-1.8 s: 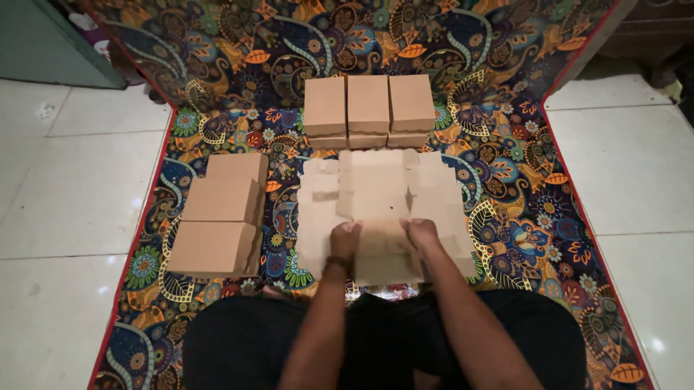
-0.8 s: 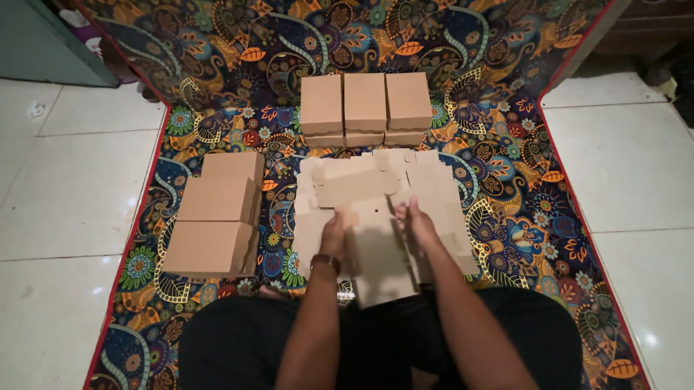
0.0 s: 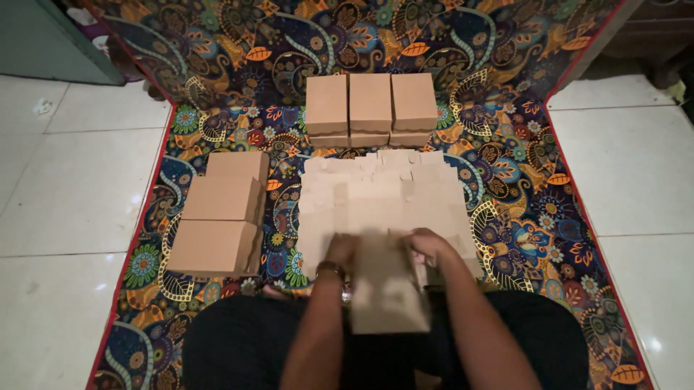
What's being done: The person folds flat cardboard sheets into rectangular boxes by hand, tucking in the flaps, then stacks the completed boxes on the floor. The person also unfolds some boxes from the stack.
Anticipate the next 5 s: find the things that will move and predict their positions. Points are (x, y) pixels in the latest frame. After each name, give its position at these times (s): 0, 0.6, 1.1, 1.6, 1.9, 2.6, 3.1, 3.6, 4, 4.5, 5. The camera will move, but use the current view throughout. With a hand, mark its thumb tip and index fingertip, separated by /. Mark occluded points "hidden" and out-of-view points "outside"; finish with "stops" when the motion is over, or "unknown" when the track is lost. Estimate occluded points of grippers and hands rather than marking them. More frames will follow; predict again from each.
die-cut cardboard box blank: (385, 265) (381, 249) (376, 248) (379, 247) (377, 247) (378, 250) (388, 232) (364, 215) stops
left hand: (360, 242)/(340, 234) (340, 221)/(351, 223) (350, 215)/(345, 203) (357, 217)/(357, 214) (356, 216)/(355, 213) (347, 202)/(350, 198) (359, 207)/(350, 185) (370, 236)/(368, 227) (348, 283)/(356, 253) (345, 250)/(344, 250) (358, 252)/(359, 239)
right hand: (400, 241)/(402, 244) (425, 203)/(413, 214) (402, 211)/(399, 210) (404, 208)/(404, 211) (396, 213)/(394, 219) (402, 196)/(399, 197) (425, 166)/(429, 176) (384, 230)/(381, 221) (393, 290)/(383, 267) (398, 253)/(397, 241) (403, 241)/(415, 222)

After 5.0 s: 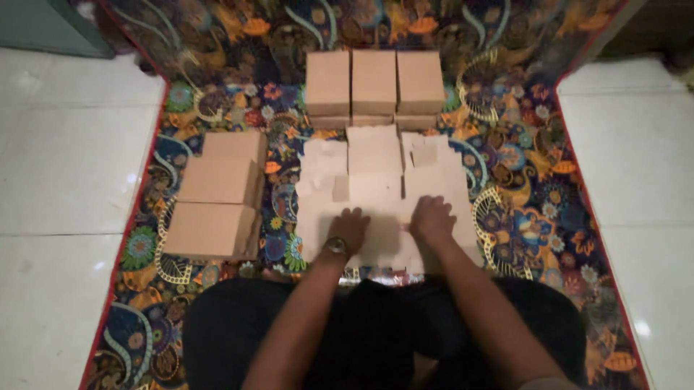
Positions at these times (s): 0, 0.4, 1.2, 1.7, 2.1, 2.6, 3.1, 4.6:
die-cut cardboard box blank: (376, 198) (370, 201) (364, 207) (369, 207) (361, 215) (350, 222) (344, 219) (345, 213)
left hand: (365, 234)/(366, 221) (371, 249)/(376, 222) (354, 253)/(363, 232) (359, 242)/(376, 224) (369, 239)/(373, 216) (358, 226)/(342, 205) (353, 235)/(332, 208) (325, 208)/(314, 182)
right hand: (412, 225)/(426, 207) (404, 232)/(403, 225) (399, 230)/(389, 211) (388, 216)/(409, 190) (395, 241)/(385, 221) (379, 256)/(372, 232) (372, 254)/(359, 225) (374, 226)/(372, 207)

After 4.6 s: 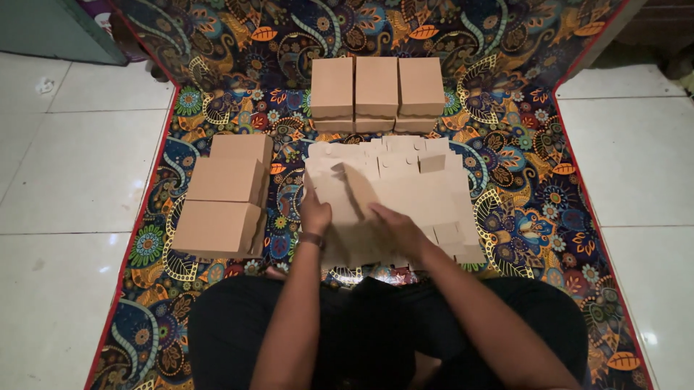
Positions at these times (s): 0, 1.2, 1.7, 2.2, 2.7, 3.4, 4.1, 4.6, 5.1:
die-cut cardboard box blank: (345, 211) (353, 222) (352, 222) (348, 224) (351, 226) (351, 227) (353, 231) (364, 219) (395, 209)
left hand: (325, 207)/(314, 182) (345, 209)/(328, 193) (351, 232)/(343, 228) (345, 235)/(328, 223) (342, 225)/(331, 221) (387, 223)/(381, 197) (395, 227)/(396, 207) (335, 189)/(315, 146) (350, 215)/(332, 176)
right hand: (372, 224)/(371, 205) (360, 266)/(364, 226) (369, 243)/(378, 212) (376, 236)/(375, 213) (371, 221)/(373, 207) (394, 222)/(400, 210) (406, 221)/(408, 226) (408, 191)/(402, 192) (421, 172)/(411, 165)

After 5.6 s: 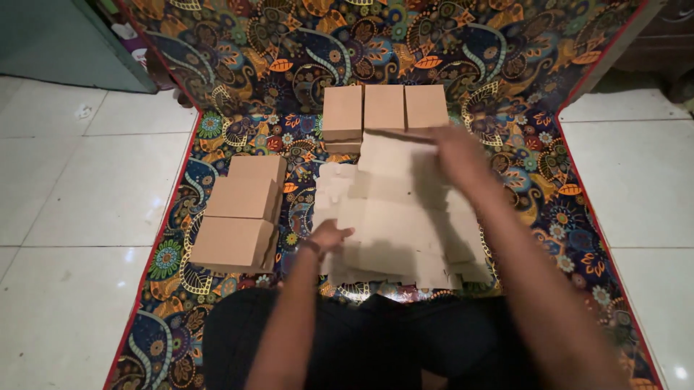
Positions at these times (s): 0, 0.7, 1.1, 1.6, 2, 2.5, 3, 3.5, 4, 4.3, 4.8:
die-cut cardboard box blank: (399, 206) (386, 204) (389, 206) (390, 204) (391, 204) (389, 204) (391, 209) (367, 203) stops
left hand: (352, 231)/(338, 224) (351, 234)/(340, 235) (362, 237)/(359, 239) (364, 234)/(359, 238) (366, 234)/(363, 239) (373, 235)/(365, 239) (379, 239)/(368, 238) (336, 234)/(330, 218) (388, 238)/(383, 243) (377, 232)/(381, 233) (376, 234)/(382, 229)
right hand: (435, 152)/(430, 135) (364, 255)/(374, 260) (368, 244)/(366, 246) (378, 241)/(373, 238) (374, 242)/(370, 240) (372, 243)/(364, 240) (370, 241)/(367, 241) (413, 232)/(413, 234) (407, 232)/(407, 231) (389, 236)/(394, 230) (384, 237)/(391, 230)

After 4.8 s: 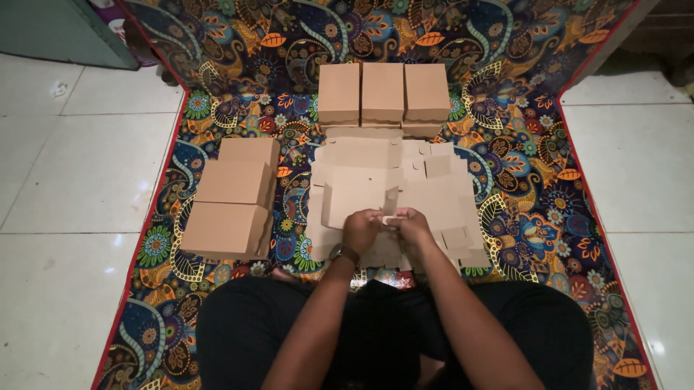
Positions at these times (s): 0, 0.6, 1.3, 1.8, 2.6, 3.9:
die-cut cardboard box blank: (363, 186) (363, 187) (364, 181) (386, 177) (395, 199) (373, 215)
folded brown cardboard box: (339, 91) (339, 91) (339, 91) (339, 91) (339, 91) (345, 63)
left hand: (377, 219)/(383, 214) (380, 223)/(384, 216) (356, 190)/(329, 185) (398, 214)/(372, 178) (339, 179)/(325, 186) (315, 112)/(304, 119)
right hand: (385, 222)/(392, 214) (384, 222)/(390, 217) (396, 223)/(401, 218) (420, 187)/(433, 178) (437, 211)/(440, 205) (424, 204)/(424, 202)

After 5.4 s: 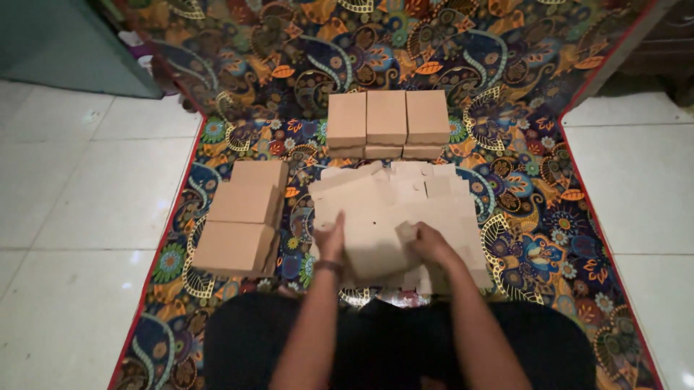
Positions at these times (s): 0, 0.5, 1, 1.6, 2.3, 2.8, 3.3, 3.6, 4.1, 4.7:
die-cut cardboard box blank: (363, 224) (351, 201) (399, 240) (410, 237) (400, 242) (399, 244) (396, 247) (394, 246) (390, 250) (363, 232)
left hand: (339, 212)/(320, 228) (344, 238)/(317, 213) (377, 266)/(373, 234) (378, 250)/(376, 258) (370, 251)/(372, 260) (368, 253)/(371, 259) (367, 253)/(371, 263) (375, 255)/(367, 264) (374, 262)/(373, 264) (345, 244)/(339, 241)
right hand: (413, 245)/(411, 236) (402, 239)/(403, 227) (400, 243)/(408, 240) (395, 239)/(394, 238) (384, 251)/(382, 252) (383, 255)/(380, 255) (376, 256)/(373, 255) (373, 256)/(372, 256) (379, 260)/(375, 264) (398, 245)/(400, 240)

